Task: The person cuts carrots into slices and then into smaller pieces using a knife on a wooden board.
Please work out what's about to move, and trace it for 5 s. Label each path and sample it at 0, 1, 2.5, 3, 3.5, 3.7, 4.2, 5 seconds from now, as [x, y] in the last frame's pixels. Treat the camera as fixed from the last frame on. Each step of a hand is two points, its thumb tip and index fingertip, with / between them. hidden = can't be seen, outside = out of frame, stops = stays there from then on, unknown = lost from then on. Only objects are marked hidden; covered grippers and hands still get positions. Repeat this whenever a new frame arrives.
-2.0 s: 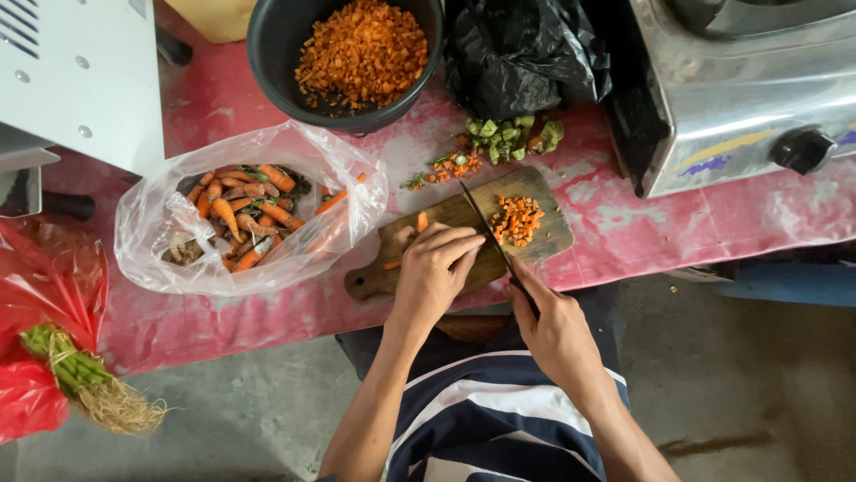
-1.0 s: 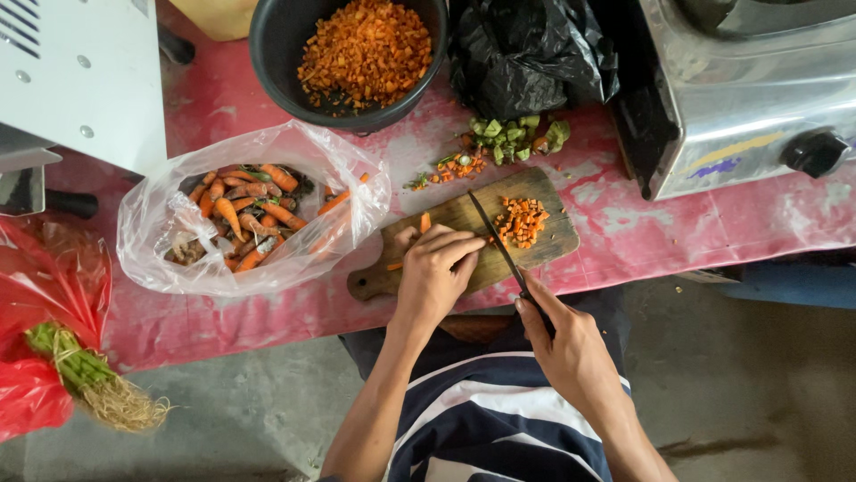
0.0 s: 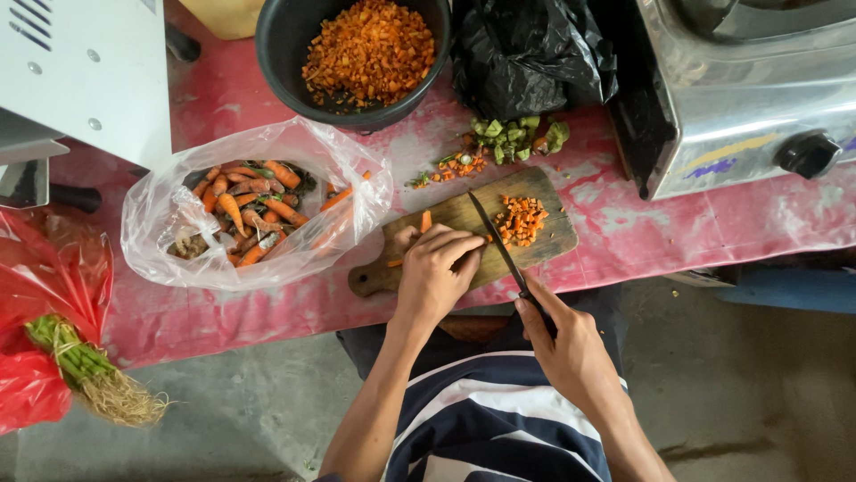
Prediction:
black-handled knife: [510, 261] [512, 261] [514, 265] [511, 265] [503, 259] [504, 256] [500, 249] [594, 238]
left hand: [477, 249]/[480, 242] [483, 246]/[484, 239] [479, 250]/[479, 243] [477, 251]/[478, 240] [480, 247]/[481, 232] [479, 247]/[479, 232] [481, 246]/[482, 235] [549, 278]/[551, 250]
right hand: [519, 305]/[529, 272] [520, 303]/[527, 269] [526, 313]/[534, 278] [524, 314]/[532, 280] [511, 303]/[518, 268] [510, 300]/[515, 262] [513, 296]/[513, 254] [595, 280]/[592, 253]

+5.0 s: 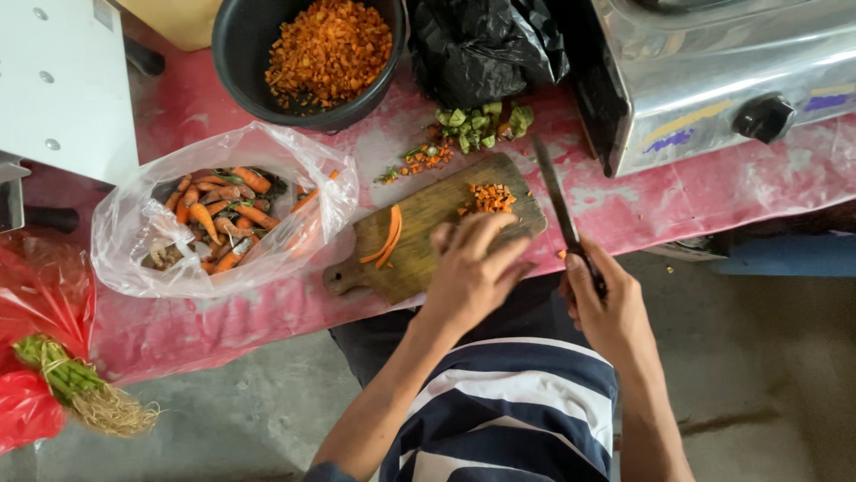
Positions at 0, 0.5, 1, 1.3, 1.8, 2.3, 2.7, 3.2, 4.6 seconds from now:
black-handled knife: [566, 221] [582, 218] [544, 235] [483, 259] [489, 248] [492, 255] [499, 272] [490, 265] [489, 259]
thin carrot strip: [392, 241] [392, 241] [394, 233] [395, 228] [388, 237] [402, 227] [451, 234] stops
curved carrot strip: [387, 240] [387, 240] [388, 233] [389, 230] [374, 234] [377, 222] stops
left hand: [525, 264]/[523, 236] [558, 260]/[554, 254] [457, 230]/[452, 211] [394, 242]/[381, 225] [379, 240]/[375, 232] [405, 239]/[400, 230] [442, 248]/[444, 237] stops
right hand: [568, 263]/[566, 236] [590, 258]/[580, 232] [552, 273]/[546, 248] [500, 298]/[503, 268] [501, 291]/[506, 260] [503, 296]/[508, 266] [510, 314]/[516, 279] [501, 310]/[507, 276] [502, 305]/[508, 270]

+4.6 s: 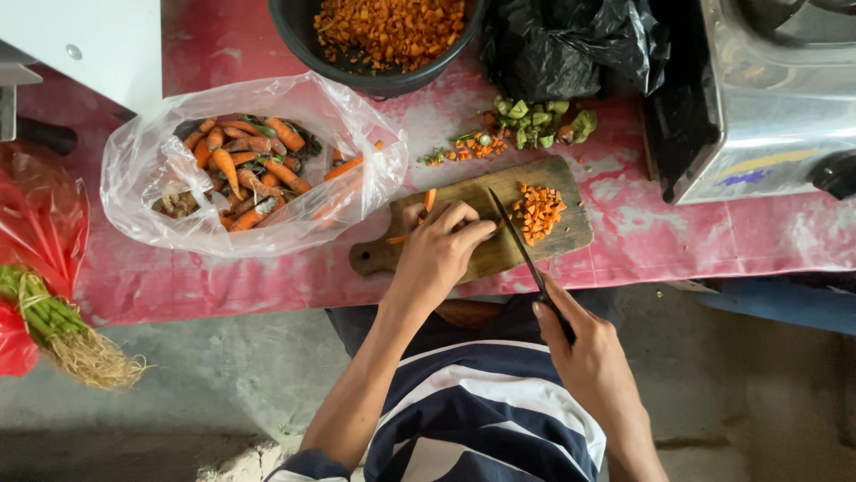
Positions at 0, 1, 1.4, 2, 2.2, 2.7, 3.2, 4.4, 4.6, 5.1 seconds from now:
right hand: [536, 311]/[545, 275] [536, 305]/[543, 270] [527, 293]/[533, 256] [532, 297]/[540, 261] [532, 300]/[541, 266] [530, 302]/[540, 267] [529, 296]/[539, 262] [542, 308]/[548, 261] [541, 323]/[546, 277] [536, 309]/[539, 263]

